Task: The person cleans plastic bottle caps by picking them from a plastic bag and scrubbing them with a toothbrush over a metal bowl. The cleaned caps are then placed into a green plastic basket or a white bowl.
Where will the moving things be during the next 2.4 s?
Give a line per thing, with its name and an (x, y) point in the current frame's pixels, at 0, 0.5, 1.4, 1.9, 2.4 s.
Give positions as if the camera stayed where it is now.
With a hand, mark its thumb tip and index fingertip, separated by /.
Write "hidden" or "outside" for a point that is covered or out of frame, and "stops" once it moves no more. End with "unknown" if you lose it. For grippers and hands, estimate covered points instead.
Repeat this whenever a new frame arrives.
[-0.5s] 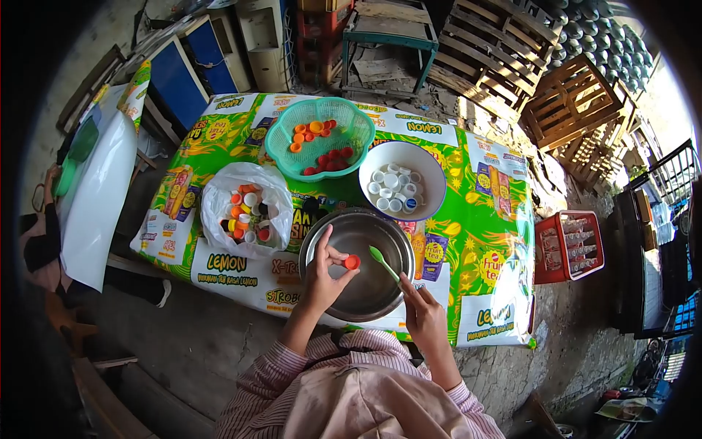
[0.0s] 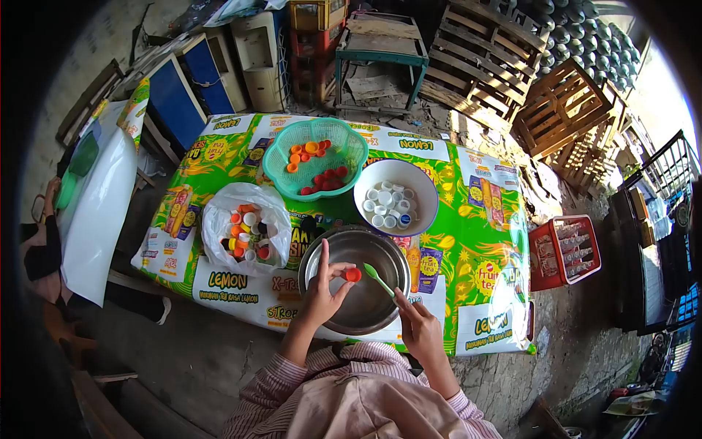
green and white toothbrush: (382, 283) (369, 290) (391, 289) (374, 299) (369, 291)
red bottle cap: (352, 274) (351, 273) (349, 271) (317, 171) hidden
left hand: (353, 284)/(322, 240) (352, 283)/(341, 251) (349, 278)/(349, 260) (316, 179)/(312, 179) (241, 212)/(237, 208)
right hand: (400, 314)/(396, 289) (389, 320)/(385, 291) (405, 319)/(402, 295) (397, 320)/(393, 303) (393, 314)/(386, 291)

